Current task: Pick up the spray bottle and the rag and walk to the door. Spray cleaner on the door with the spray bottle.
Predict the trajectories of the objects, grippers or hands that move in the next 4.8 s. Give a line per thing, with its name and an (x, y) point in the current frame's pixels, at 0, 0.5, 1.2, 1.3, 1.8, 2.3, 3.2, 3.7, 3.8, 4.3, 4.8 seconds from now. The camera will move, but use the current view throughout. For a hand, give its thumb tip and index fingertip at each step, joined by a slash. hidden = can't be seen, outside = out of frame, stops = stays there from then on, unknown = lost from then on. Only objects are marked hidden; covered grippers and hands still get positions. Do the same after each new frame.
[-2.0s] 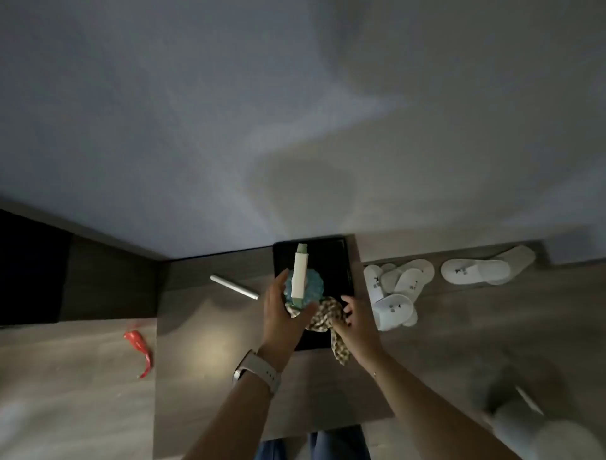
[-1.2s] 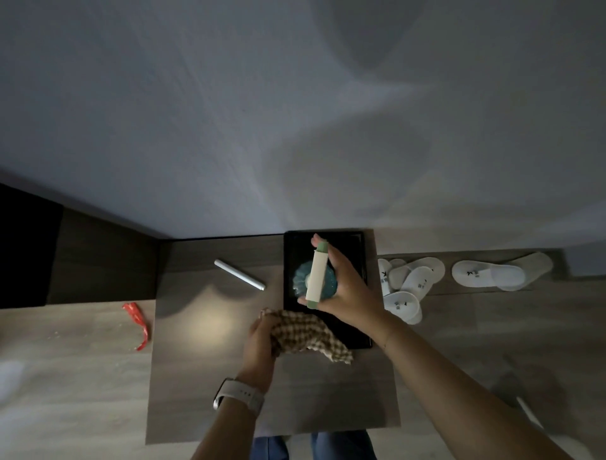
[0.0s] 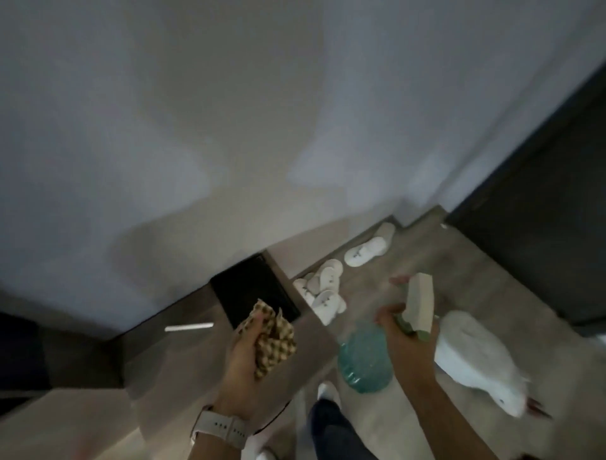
teal spray bottle: (379, 345) (530, 330) (582, 219) (592, 195) outside outside outside outside outside outside outside
checkered rag: (270, 339) (429, 271) (516, 172) (526, 152) outside outside outside outside outside outside outside
left hand: (265, 315)/(274, 309) (438, 249)/(432, 246) (529, 159)/(526, 161) (539, 142)/(537, 144) outside outside outside outside outside outside outside
right hand: (381, 312)/(388, 301) (535, 298)/(551, 293) (586, 203)/outside (597, 181)/outside outside outside outside outside outside outside outside

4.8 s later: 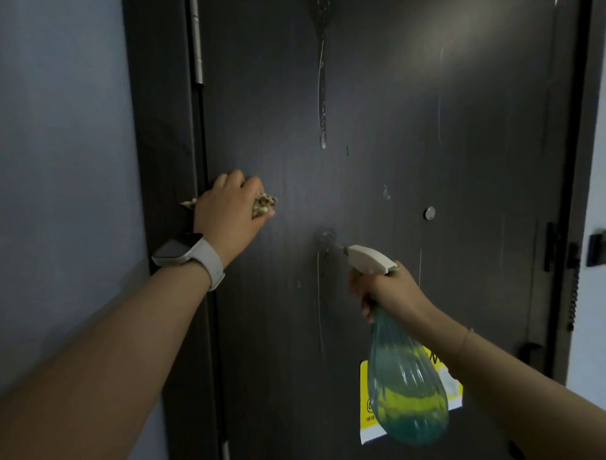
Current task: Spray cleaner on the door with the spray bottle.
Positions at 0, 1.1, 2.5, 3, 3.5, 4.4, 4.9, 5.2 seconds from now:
teal spray bottle: (400, 356) (506, 299) (590, 162) (573, 116) (584, 193) (570, 300) (514, 433) outside
checkered rag: (262, 204) (287, 166) (413, 135) (405, 127) (408, 147) (407, 172) (394, 338) outside
left hand: (273, 209)/(254, 196) (299, 175)/(286, 167) (413, 141)/(413, 134) (406, 132)/(405, 126) (415, 156)/(407, 143) (414, 180)/(404, 166) (408, 331)/(400, 337) outside
right hand: (360, 289)/(355, 292) (473, 240)/(460, 235) (562, 98)/(551, 93) (565, 63)/(554, 59) (570, 136)/(554, 128) (542, 254)/(529, 250) (482, 386)/(459, 372) outside

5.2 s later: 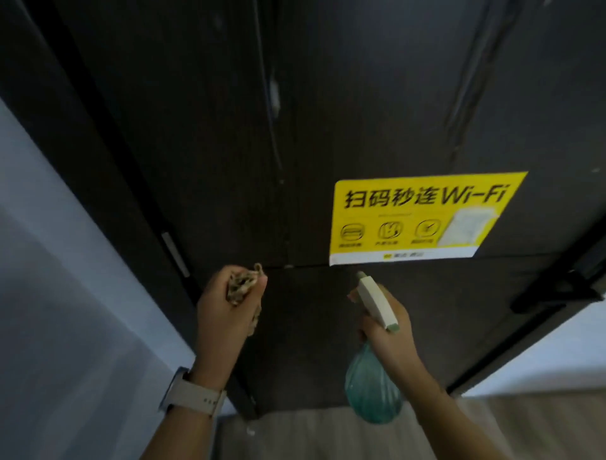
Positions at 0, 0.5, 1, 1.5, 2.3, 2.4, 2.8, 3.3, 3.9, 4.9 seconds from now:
teal spray bottle: (373, 365) (287, 419) (282, 415) (282, 423) (296, 443) (305, 437) (377, 397) (390, 382) (386, 432) (436, 412)
checkered rag: (243, 286) (221, 333) (231, 326) (231, 327) (230, 328) (232, 327) (291, 327) (334, 311) (332, 311) (341, 312)
left hand: (264, 277)/(258, 278) (230, 319)/(225, 318) (233, 310)/(231, 313) (236, 313)/(233, 315) (240, 315)/(233, 316) (239, 313)/(232, 313) (302, 310)/(294, 319) (338, 289)/(334, 304) (338, 291)/(333, 304) (344, 293)/(336, 301)
right hand: (363, 323)/(351, 298) (281, 377)/(282, 357) (277, 371)/(280, 361) (279, 385)/(281, 367) (293, 404)/(293, 390) (303, 398)/(308, 382) (368, 354)/(369, 334) (378, 339)/(379, 325) (369, 386)/(368, 370) (426, 374)/(427, 359)

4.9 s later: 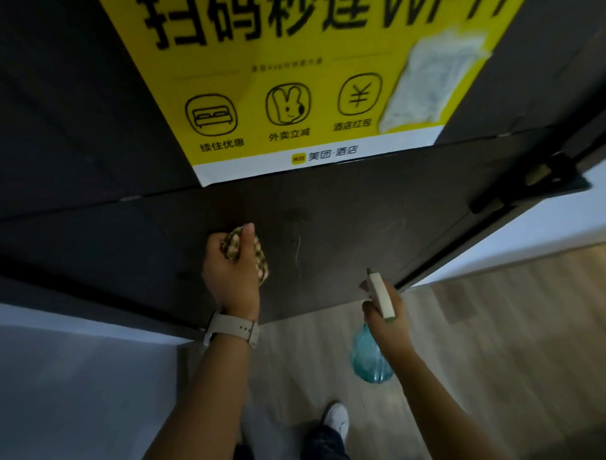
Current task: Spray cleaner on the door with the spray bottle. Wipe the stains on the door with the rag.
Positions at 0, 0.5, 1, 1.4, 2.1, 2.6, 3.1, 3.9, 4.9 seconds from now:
teal spray bottle: (371, 343) (409, 312) (394, 337) (384, 342) (334, 373) (204, 403) (189, 375) (107, 397) hidden
checkered rag: (247, 252) (250, 253) (259, 257) (260, 257) (202, 376) outside (182, 427) (137, 406) hidden
left hand: (249, 226)/(241, 238) (247, 227)/(240, 235) (254, 232)/(250, 242) (252, 231)/(250, 238) (194, 352)/(208, 372) outside (182, 423)/(179, 421) (126, 410)/(129, 398) unknown
right hand: (363, 302)/(365, 285) (402, 254)/(407, 251) (377, 292)/(382, 276) (366, 299)/(365, 294) (319, 351)/(322, 339) (199, 401)/(202, 397) (180, 373)/(184, 369) (152, 373)/(149, 380) unknown

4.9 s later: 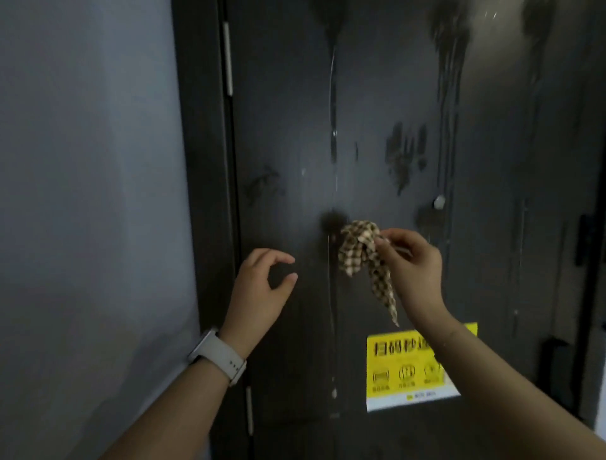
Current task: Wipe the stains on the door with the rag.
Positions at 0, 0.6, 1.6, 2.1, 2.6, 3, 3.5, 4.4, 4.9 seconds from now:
checkered rag: (364, 254) (335, 139) (295, 119) (310, 55) (286, 41) outside outside outside outside
left hand: (295, 276)/(296, 262) (251, 126)/(241, 94) (247, 125)/(236, 92) (246, 124)/(229, 90) (247, 123)/(229, 83) (229, 34)/outside (226, 41)/(208, 3) (226, 39)/(210, 1) (219, 36)/(205, 3)
right hand: (376, 241)/(377, 239) (342, 133)/(344, 127) (302, 126)/(300, 123) (314, 66)/(317, 70) (294, 50)/(295, 54) (295, 14)/(293, 14) outside outside outside

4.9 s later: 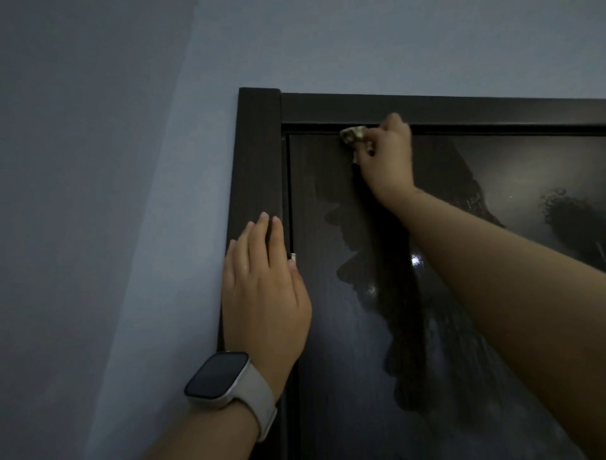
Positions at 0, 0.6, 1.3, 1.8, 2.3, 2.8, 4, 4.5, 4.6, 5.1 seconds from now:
checkered rag: (354, 138) (299, 202) (311, 235) (321, 379) (312, 438) (354, 382) outside outside outside outside
left hand: (284, 258)/(270, 223) (287, 262)/(270, 226) (282, 260)/(272, 225) (272, 314)/(263, 272) (273, 327)/(262, 287) (287, 446)/(269, 380) outside/(338, 439) outside outside outside
right hand: (367, 141)/(365, 141) (305, 209)/(303, 204) (320, 243)/(314, 238) (340, 388)/(321, 368) (335, 456)/(312, 417) (375, 401)/(358, 381) outside outside outside outside

